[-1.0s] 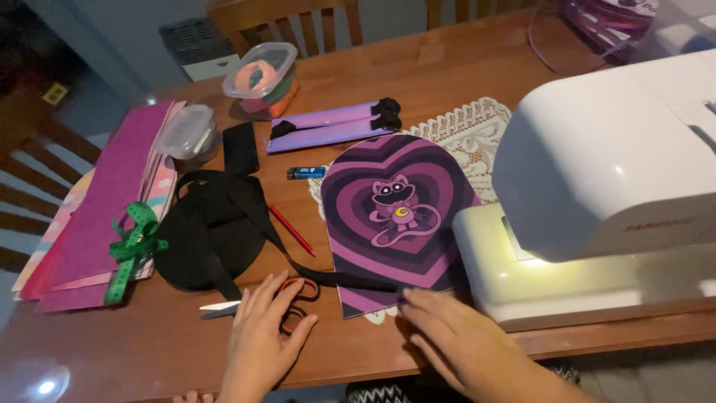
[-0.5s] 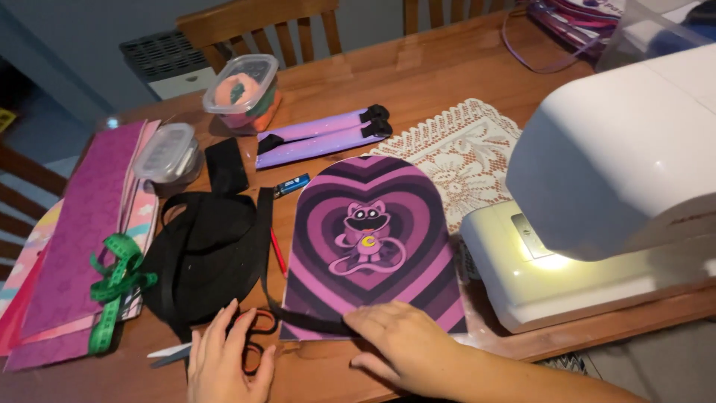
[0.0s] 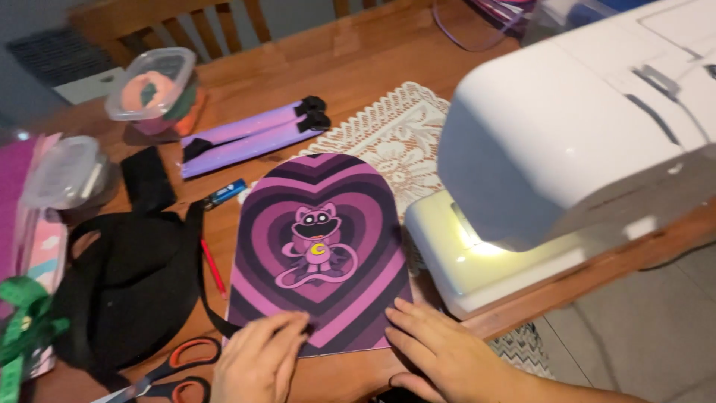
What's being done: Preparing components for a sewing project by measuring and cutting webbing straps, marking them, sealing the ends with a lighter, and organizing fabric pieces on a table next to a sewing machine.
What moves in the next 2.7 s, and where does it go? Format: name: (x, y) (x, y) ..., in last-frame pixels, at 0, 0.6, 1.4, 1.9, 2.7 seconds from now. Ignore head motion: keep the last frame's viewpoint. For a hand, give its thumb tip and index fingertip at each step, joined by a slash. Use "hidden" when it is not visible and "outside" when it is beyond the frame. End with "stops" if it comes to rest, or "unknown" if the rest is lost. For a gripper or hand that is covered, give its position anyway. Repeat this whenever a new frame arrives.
purple cat-print fabric panel: (318, 255) (334, 262) (418, 254) (439, 242) (411, 252)
cut black webbing strap: (226, 328) (302, 313) (380, 316) (434, 302) (408, 267)
left hand: (301, 332)/(305, 313) (400, 351)/(401, 317) (452, 317)/(467, 287) (511, 286)/(513, 271) (491, 275)/(499, 252)
right hand: (390, 378)/(388, 330) (426, 366)/(420, 348) (520, 324)/(525, 296) (578, 292)/(545, 273) (544, 282)/(535, 272)

